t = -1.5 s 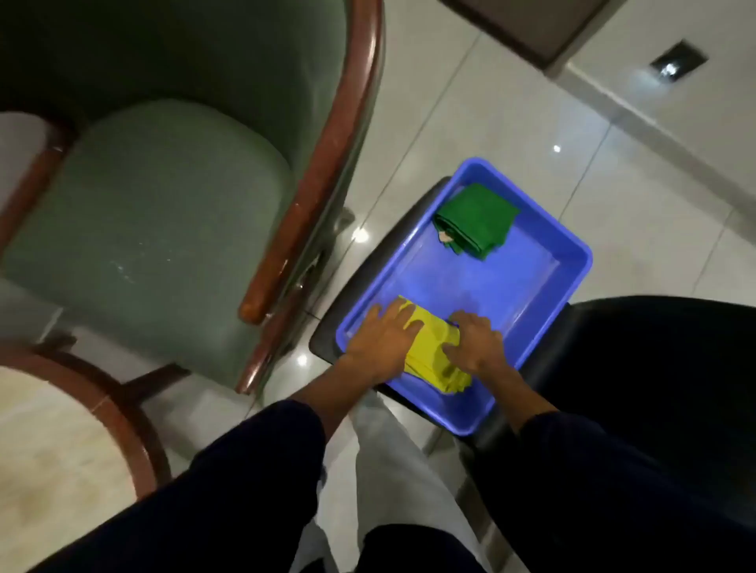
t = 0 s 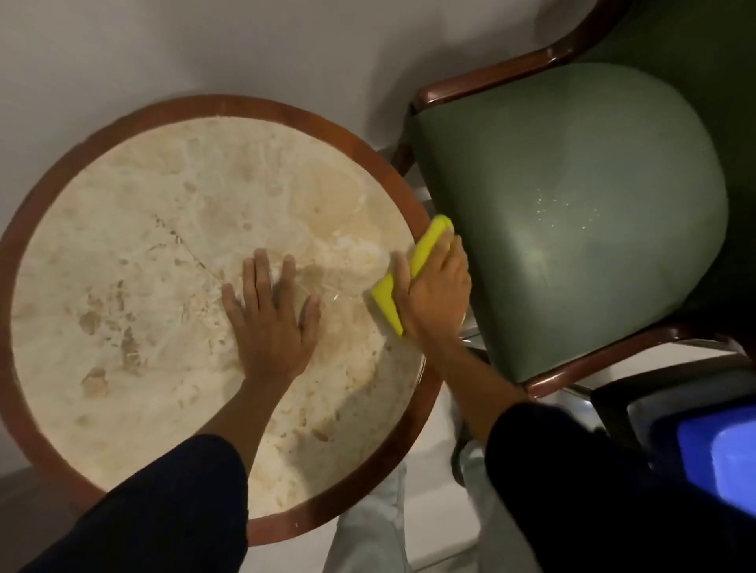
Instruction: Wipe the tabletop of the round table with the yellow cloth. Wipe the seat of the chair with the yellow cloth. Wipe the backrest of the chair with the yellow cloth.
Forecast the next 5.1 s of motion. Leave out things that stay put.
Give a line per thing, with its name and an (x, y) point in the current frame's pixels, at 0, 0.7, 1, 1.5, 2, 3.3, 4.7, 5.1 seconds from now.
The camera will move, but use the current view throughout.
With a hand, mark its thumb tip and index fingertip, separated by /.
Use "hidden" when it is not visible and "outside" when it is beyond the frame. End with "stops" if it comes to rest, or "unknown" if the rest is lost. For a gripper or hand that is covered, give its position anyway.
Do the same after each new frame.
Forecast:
yellow cloth: (409, 274) (432, 326) (670, 263) (656, 229) (503, 123) (602, 347) outside outside
left hand: (307, 297)/(278, 259) (331, 276)/(311, 245) (478, 228)/(456, 196) (467, 224)/(445, 188) (469, 215)/(441, 174) (605, 315)/(607, 291) outside outside
right hand: (398, 256)/(448, 237) (424, 318)/(415, 292) (709, 244)/(705, 224) (621, 209)/(650, 199) (474, 131)/(469, 104) (581, 358)/(598, 378) outside outside

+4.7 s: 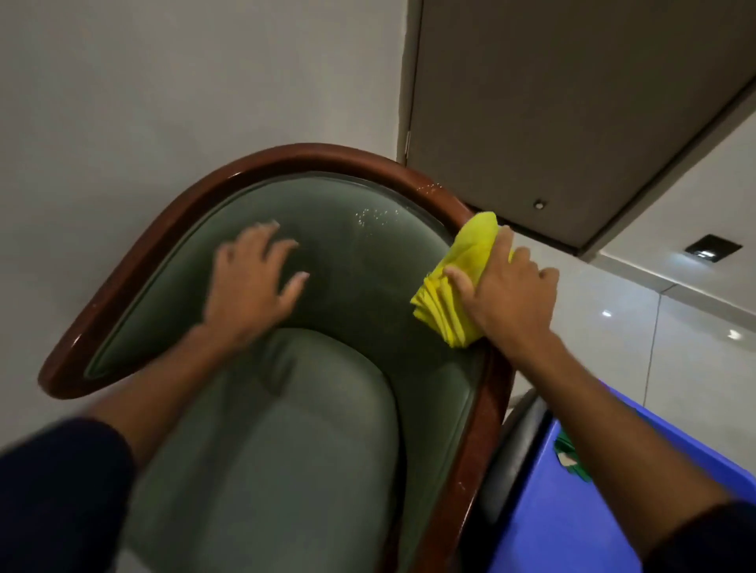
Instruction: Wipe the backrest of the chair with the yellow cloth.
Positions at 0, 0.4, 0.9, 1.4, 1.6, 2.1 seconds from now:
yellow cloth: (458, 284) (367, 203) (230, 209) (445, 343) (424, 383) (650, 542)
left hand: (304, 274)/(289, 241) (191, 259)/(158, 220) (184, 258)/(151, 216) (194, 269)/(148, 219) (340, 311)/(339, 365) (676, 564)/(664, 475)
right hand: (451, 265)/(511, 227) (345, 179)/(378, 147) (242, 228)/(208, 204) (438, 342)/(428, 327) (442, 337)/(429, 331) (742, 527)/(641, 478)

